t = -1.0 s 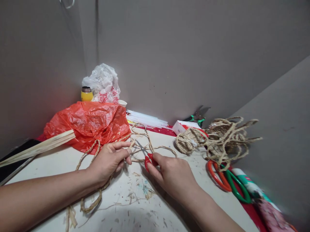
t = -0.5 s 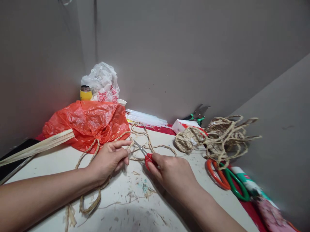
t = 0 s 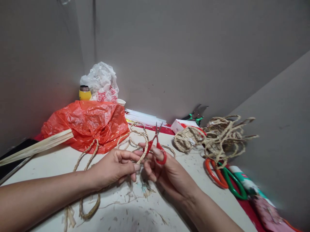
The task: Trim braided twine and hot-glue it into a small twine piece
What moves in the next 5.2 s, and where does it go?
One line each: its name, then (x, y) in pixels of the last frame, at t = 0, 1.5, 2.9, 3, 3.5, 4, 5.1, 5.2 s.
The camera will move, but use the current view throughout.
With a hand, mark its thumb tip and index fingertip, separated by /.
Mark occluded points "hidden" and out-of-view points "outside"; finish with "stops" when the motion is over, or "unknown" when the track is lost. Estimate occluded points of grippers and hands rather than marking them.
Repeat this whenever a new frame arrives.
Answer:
small red-handled scissors: (156, 140) (181, 131) (149, 152) (148, 152) (148, 152) (146, 154) stops
long braided twine strand: (140, 159) (147, 158) (130, 146) (130, 146) (131, 145) (131, 145) (130, 148) (131, 148)
left hand: (180, 165)/(181, 164) (179, 163)/(180, 168) (168, 147)/(170, 138) (168, 146)/(170, 138) (169, 145)/(171, 137) (169, 144)/(168, 140) (169, 150)/(170, 143) (169, 149)/(170, 142)
right hand: (189, 145)/(179, 144) (220, 130)/(211, 140) (186, 155)/(192, 159) (185, 157)/(191, 158) (186, 158)/(191, 156) (185, 159)/(190, 163) (183, 160)/(190, 161) (183, 161)/(189, 159)

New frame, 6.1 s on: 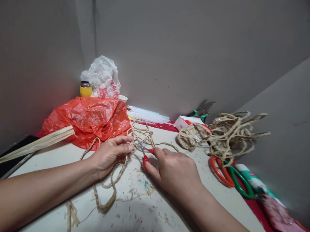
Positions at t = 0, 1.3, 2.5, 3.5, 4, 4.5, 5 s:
small red-handled scissors: (145, 153) (145, 153) (148, 154) (147, 154) (148, 153) (162, 142) (176, 135)
long braided twine strand: (131, 144) (132, 143) (131, 144) (134, 146) (133, 145) (144, 163) (150, 158)
left hand: (172, 146)/(171, 139) (170, 145)/(170, 138) (171, 145)/(166, 141) (170, 146)/(173, 140) (170, 145)/(171, 142) (182, 161)/(179, 163) (183, 164)/(179, 163)
right hand: (185, 157)/(192, 155) (184, 159)/(191, 157) (184, 160)/(192, 163) (185, 159)/(193, 160) (186, 157)/(192, 162) (190, 144)/(196, 158) (204, 135)/(211, 151)

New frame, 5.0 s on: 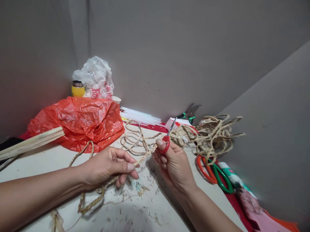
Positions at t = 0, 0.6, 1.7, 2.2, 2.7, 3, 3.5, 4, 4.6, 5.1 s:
small red-handled scissors: (168, 137) (157, 142) (144, 152) (141, 154) (141, 153) (142, 153) (141, 156) (148, 149) (166, 137) (197, 132)
long braided twine strand: (141, 160) (133, 150) (127, 146) (125, 146) (125, 146) (124, 146) (122, 144) (127, 147) (140, 160) (141, 156)
left hand: (174, 165)/(171, 164) (169, 154)/(168, 150) (163, 147)/(165, 139) (163, 146)/(162, 140) (164, 146)/(167, 147) (163, 146)/(164, 147) (163, 145)/(160, 143) (164, 151)/(164, 148) (173, 167)/(174, 165) (169, 166)/(171, 167)
right hand: (194, 136)/(201, 151) (185, 145)/(192, 156) (180, 154)/(186, 160) (179, 157)/(184, 161) (179, 155)/(185, 161) (179, 155)/(185, 161) (179, 160)/(185, 164) (178, 153)/(184, 163) (192, 139)/(190, 147) (227, 122)/(229, 135)

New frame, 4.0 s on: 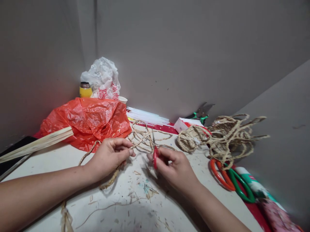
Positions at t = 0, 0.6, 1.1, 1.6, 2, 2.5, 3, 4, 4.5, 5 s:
small red-handled scissors: (155, 150) (173, 137) (206, 132) (195, 132) (144, 161) (153, 165) (144, 165) stops
long braided twine strand: (135, 147) (148, 160) (148, 156) (139, 145) (107, 140) (83, 133) (80, 140) (114, 136) (136, 152) (141, 151)
left hand: (172, 151)/(171, 148) (182, 169)/(182, 167) (177, 167)/(179, 168) (172, 148)/(172, 155) (155, 123)/(154, 124) (147, 103)/(145, 103) (157, 115)/(152, 115) (160, 110)/(159, 120) (208, 171)/(207, 168) (198, 163)/(191, 172)
right hand: (186, 154)/(193, 164) (201, 140)/(200, 148) (241, 123)/(244, 136) (235, 123)/(233, 136) (195, 161)/(202, 166) (214, 182)/(215, 183) (198, 175)/(209, 184) (219, 172)/(215, 185) (243, 186)/(246, 211) (263, 177)/(268, 210)

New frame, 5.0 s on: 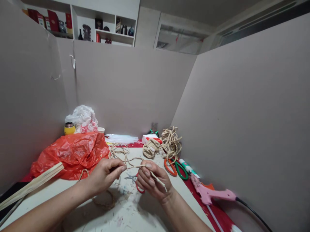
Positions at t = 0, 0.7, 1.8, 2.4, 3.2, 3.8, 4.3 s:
long braided twine strand: (132, 167) (127, 171) (129, 174) (132, 173) (128, 173) stops
left hand: (162, 166)/(161, 173) (164, 168)/(165, 173) (164, 174)/(170, 169) (166, 175)/(170, 171) (159, 174)/(162, 176) (159, 167)/(163, 167) (158, 167)/(164, 164)
right hand: (181, 162)/(185, 175) (167, 171)/(163, 171) (169, 164)/(168, 158) (175, 160)/(174, 165) (167, 176)/(165, 170) (164, 173)/(170, 186) (164, 173)/(172, 189)

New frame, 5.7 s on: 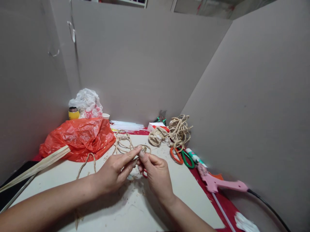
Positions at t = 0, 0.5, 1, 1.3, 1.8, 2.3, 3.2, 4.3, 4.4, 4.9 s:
long braided twine strand: (137, 157) (137, 156) (139, 161) (140, 161) (141, 159) (139, 159) (134, 157) (131, 151) stops
left hand: (170, 164)/(179, 146) (169, 163)/(182, 149) (174, 162)/(179, 159) (174, 161)/(176, 159) (175, 160)/(179, 166) (173, 163)/(173, 143) (169, 160)/(172, 159) (167, 150)/(169, 153) (166, 148)/(167, 154) (169, 150)/(168, 158)
right hand: (177, 150)/(175, 165) (180, 149)/(173, 150) (187, 145)/(180, 151) (190, 145)/(183, 149) (191, 145)/(184, 147) (189, 146)/(183, 148) (178, 151)/(175, 141) (179, 151)/(182, 165) (178, 152)/(181, 166) (175, 156)/(171, 162)

